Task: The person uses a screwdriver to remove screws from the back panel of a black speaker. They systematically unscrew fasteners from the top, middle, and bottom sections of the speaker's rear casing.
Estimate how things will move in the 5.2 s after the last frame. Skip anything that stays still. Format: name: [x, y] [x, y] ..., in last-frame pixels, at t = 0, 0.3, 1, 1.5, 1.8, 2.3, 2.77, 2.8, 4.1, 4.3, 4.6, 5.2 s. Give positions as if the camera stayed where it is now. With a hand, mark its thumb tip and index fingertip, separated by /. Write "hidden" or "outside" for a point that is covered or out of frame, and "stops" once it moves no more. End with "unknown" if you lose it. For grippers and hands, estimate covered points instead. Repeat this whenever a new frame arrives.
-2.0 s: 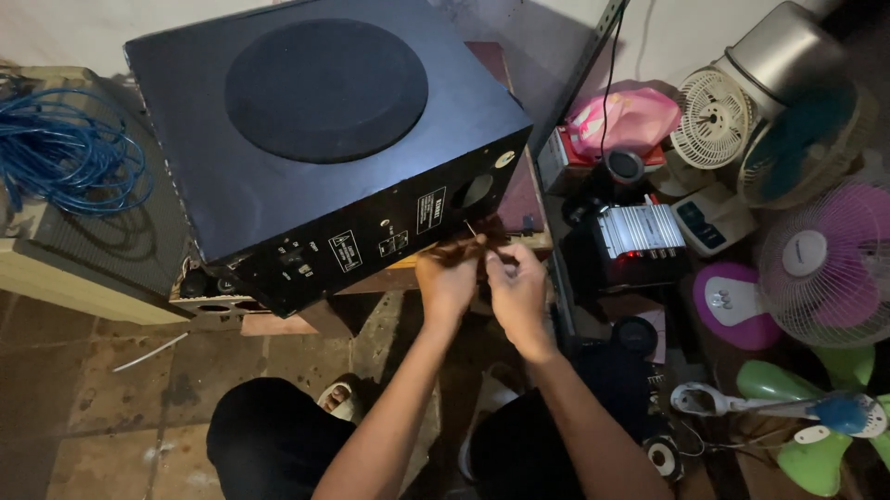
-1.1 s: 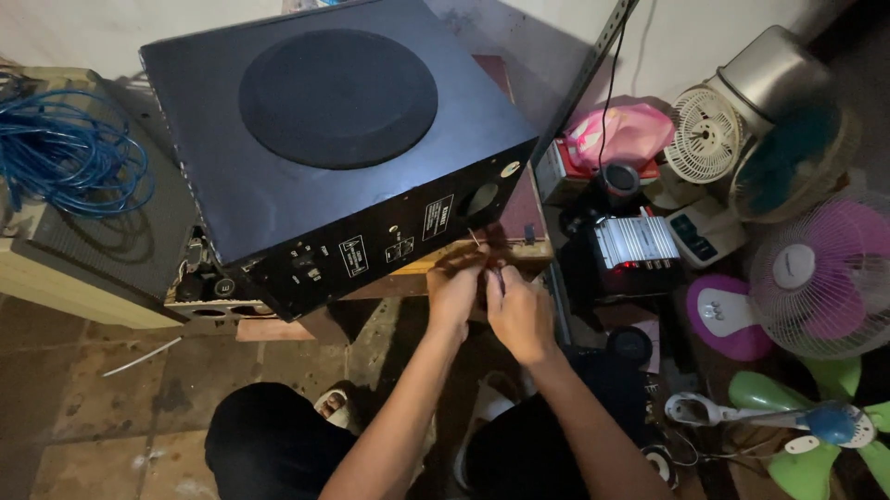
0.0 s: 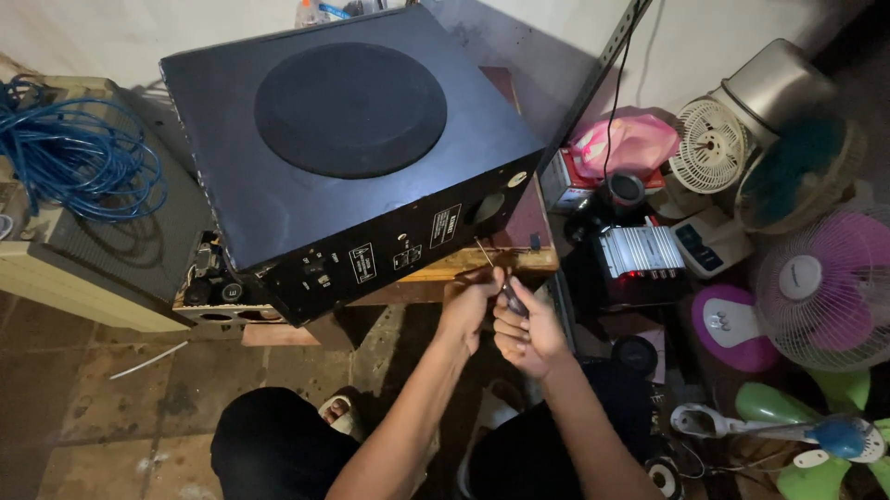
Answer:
left hand: [504, 274]/[506, 273] [505, 262]/[513, 268] [502, 260]/[510, 267] [499, 261]/[503, 264] [500, 263]/[501, 271] [499, 268]/[498, 268] [494, 269]/[489, 269] [494, 266]/[490, 267] [515, 262]/[496, 267] [519, 263]/[506, 274] [513, 269]/[506, 272] [506, 273]/[505, 270]
right hand: [513, 277]/[502, 300] [502, 285]/[508, 290] [502, 283]/[507, 295] [496, 278]/[507, 294] [506, 273]/[496, 297] [493, 288]/[502, 301] [503, 277]/[502, 306] [500, 278]/[501, 301] [495, 296]/[501, 292] [503, 291]/[510, 313] [509, 290]/[510, 304] [506, 304]/[507, 299]

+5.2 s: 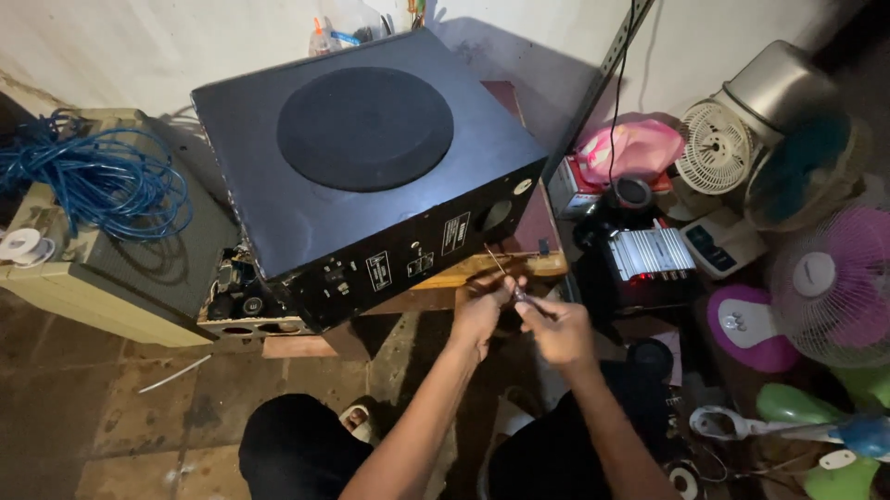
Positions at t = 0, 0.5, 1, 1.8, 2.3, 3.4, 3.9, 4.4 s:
right hand: [516, 309]/[518, 304] [527, 311]/[527, 324] [524, 313]/[526, 321] [533, 309]/[525, 321] [519, 317]/[525, 313] [534, 312]/[528, 314] [525, 319]/[539, 311] [526, 326]/[537, 320]

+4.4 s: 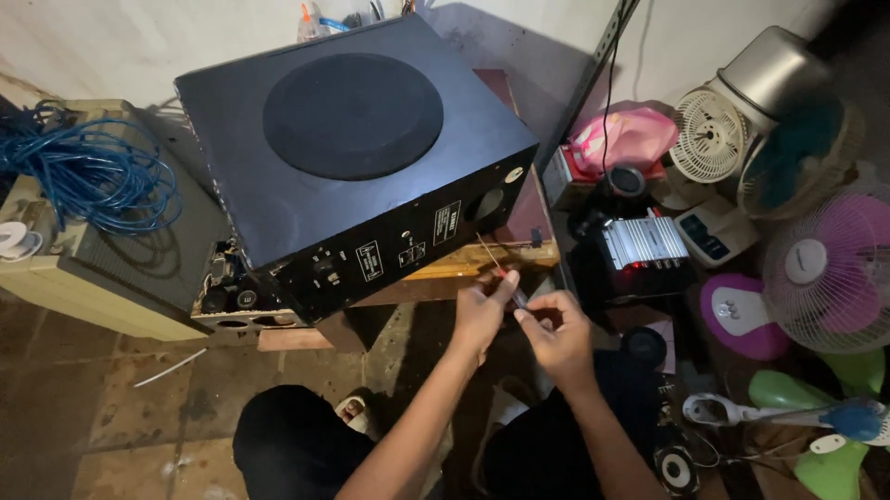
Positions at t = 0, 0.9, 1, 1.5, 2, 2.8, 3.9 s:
screwdriver with clear handle: [508, 279] [500, 293] [501, 296] [500, 312] [500, 314] [494, 310] [487, 306]
left hand: [510, 274]/[508, 274] [504, 286]/[507, 268] [497, 296]/[502, 270] [502, 314]/[515, 296] [499, 317]/[509, 296] [498, 313]/[502, 291] [490, 309]/[494, 291]
right hand: [520, 313]/[530, 307] [490, 241]/[497, 250] [485, 242]/[491, 244] [488, 249]/[492, 246] [478, 239]/[484, 237] [481, 244]/[486, 239] [497, 245]/[496, 238]

